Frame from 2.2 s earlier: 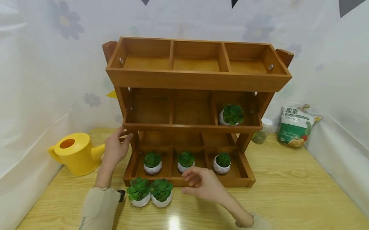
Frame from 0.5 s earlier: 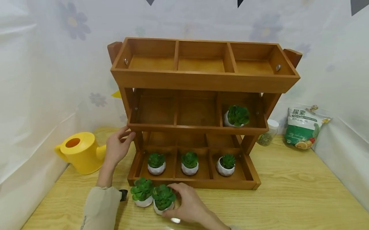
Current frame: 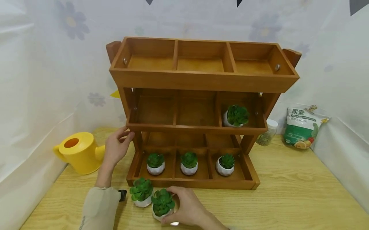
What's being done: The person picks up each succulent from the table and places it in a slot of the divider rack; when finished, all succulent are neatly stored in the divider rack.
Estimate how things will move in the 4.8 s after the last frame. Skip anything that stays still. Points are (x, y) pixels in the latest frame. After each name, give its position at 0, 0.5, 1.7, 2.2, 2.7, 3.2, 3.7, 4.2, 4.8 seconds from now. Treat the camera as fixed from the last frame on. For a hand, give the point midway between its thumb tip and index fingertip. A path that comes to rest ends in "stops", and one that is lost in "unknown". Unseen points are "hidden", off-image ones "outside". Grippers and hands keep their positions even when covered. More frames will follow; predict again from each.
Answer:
green succulent in white pot: (163, 204) (162, 208) (175, 155) (182, 127) (189, 109) (186, 106) (187, 105) (190, 112) (190, 114)
right hand: (162, 206) (162, 211) (177, 156) (185, 129) (194, 109) (191, 105) (191, 103) (192, 112) (202, 112)

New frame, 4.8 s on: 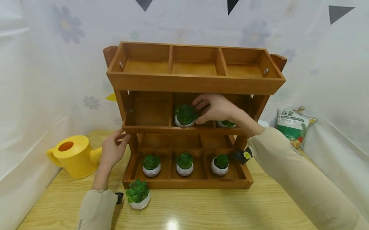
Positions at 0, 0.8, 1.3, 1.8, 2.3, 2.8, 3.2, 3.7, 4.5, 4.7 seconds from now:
green succulent in white pot: (138, 194) (138, 194) (138, 194) (138, 194) (138, 195) (137, 195) (139, 198) (141, 199) (147, 143) (146, 132)
right hand: (197, 114) (187, 156) (157, 192) (146, 193) (141, 198) (140, 199) (140, 202) (141, 202) (149, 146) (149, 135)

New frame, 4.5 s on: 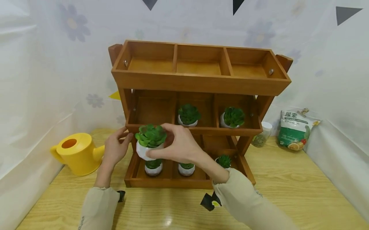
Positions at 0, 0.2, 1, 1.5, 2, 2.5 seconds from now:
green succulent in white pot: (150, 142) (150, 131) (145, 110) (144, 109) (145, 114) (146, 114)
right hand: (153, 145) (152, 134) (148, 111) (148, 107) (152, 111) (154, 112)

